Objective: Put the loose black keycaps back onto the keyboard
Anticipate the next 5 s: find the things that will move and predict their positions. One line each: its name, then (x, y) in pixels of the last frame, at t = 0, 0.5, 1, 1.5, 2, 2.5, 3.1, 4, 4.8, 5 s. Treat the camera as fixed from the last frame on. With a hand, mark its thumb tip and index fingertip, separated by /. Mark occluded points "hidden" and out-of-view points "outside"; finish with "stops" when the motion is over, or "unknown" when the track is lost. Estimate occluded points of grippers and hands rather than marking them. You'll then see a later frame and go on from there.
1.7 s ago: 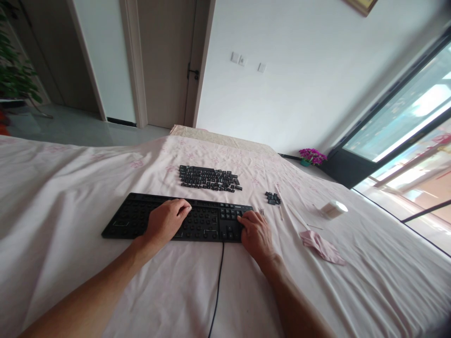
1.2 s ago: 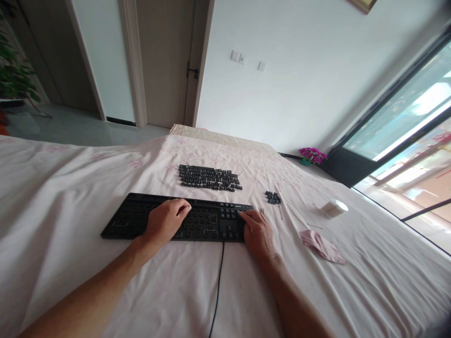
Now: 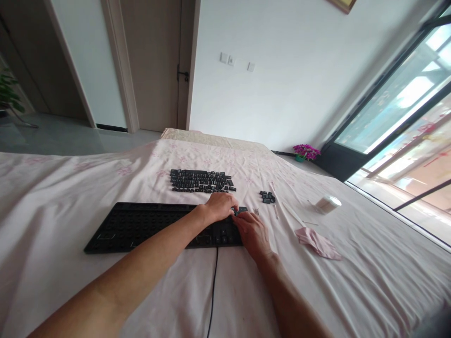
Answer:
left hand: (234, 213)/(238, 211) (234, 215)/(239, 214) (234, 216)/(240, 213) (233, 212)/(238, 210) (224, 200)/(230, 203) (196, 208)/(203, 211) (196, 224)/(202, 225) stops
right hand: (237, 221)/(230, 220) (237, 222)/(232, 222) (237, 222)/(231, 221) (237, 221)/(231, 220) (239, 227)/(231, 220) (240, 223)/(232, 217) (237, 220)/(233, 219) (236, 221)/(232, 217) (242, 226)/(233, 222) (263, 215)/(255, 210)

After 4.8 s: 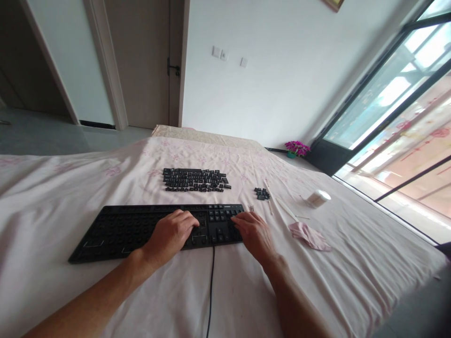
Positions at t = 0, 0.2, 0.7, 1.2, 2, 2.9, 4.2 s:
wire keycap puller with black handle: (252, 209) (252, 209) (263, 225) (271, 197) (254, 193) (255, 189) hidden
left hand: (191, 226)/(198, 228) (192, 226)/(199, 227) (191, 226)/(198, 227) (209, 210)/(215, 212) (224, 209)/(229, 211) (229, 214)/(227, 211) (206, 197)/(207, 195)
right hand: (238, 225)/(230, 220) (259, 212)/(251, 208) (263, 226)/(250, 225) (260, 197)/(253, 197) (237, 200)/(234, 207) (236, 197)/(231, 204) (257, 225)/(247, 219)

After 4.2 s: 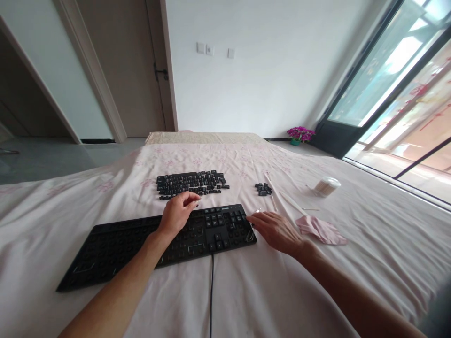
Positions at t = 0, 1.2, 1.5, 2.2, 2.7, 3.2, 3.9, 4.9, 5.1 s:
left hand: (198, 202)/(200, 200) (186, 210)/(190, 210) stops
right hand: (258, 226)/(246, 220) (235, 222)/(231, 219) (230, 221)/(226, 218) (228, 220)/(225, 219) (228, 220)/(224, 219) (236, 228)/(224, 220) (242, 227)/(226, 219) (226, 221)/(226, 222) (226, 222)/(226, 222)

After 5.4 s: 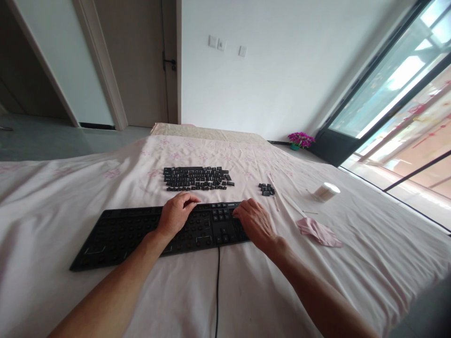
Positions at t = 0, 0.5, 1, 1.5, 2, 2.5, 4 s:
left hand: (195, 203)/(199, 203) (195, 203)/(199, 203) (195, 203)/(199, 203) (195, 203)/(199, 203) (210, 206)/(211, 200) (218, 212)/(216, 202) (204, 209)/(206, 203)
right hand: (236, 213)/(236, 215) (234, 218)/(232, 218) (236, 217)/(235, 216) (235, 217)/(234, 216) (226, 215)/(218, 208) (218, 214)/(210, 211) (234, 209)/(230, 209)

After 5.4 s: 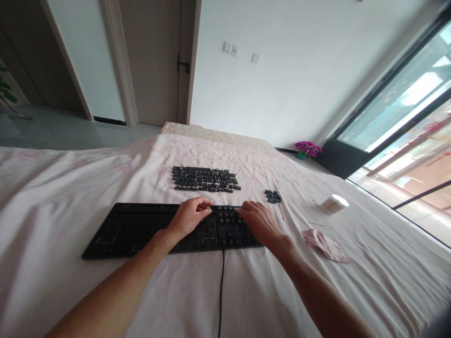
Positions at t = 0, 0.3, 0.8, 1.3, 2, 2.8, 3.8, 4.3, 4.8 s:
right hand: (241, 215)/(239, 217) (240, 216)/(239, 220) (240, 213)/(238, 212) (244, 215)/(235, 215) (248, 226)/(236, 218) (243, 214)/(238, 217) (244, 214)/(235, 217) (249, 226)/(235, 219) (250, 224)/(236, 216)

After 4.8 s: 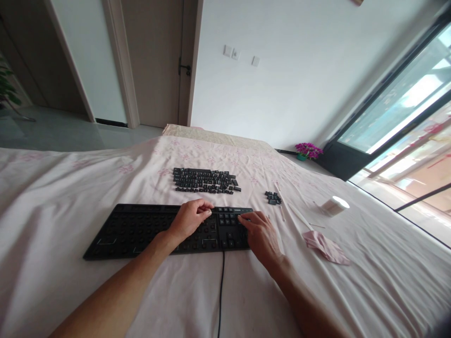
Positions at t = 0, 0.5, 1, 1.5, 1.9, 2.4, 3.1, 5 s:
black keycap: (240, 218) (241, 216) (238, 216) (238, 217) (238, 216) hidden hidden (267, 218)
left hand: (211, 212)/(214, 209) (212, 212)/(215, 210) (211, 212)/(215, 209) (211, 212)/(215, 209) (211, 212)/(215, 209) (211, 212)/(215, 210) (211, 212)/(215, 210) (256, 286)/(267, 274)
right hand: (250, 225)/(235, 218) (242, 216)/(237, 217) (241, 216)/(236, 217) (249, 228)/(235, 218) (250, 225)/(235, 216) (253, 228)/(236, 217) (257, 226)/(241, 217) (280, 202)/(272, 198)

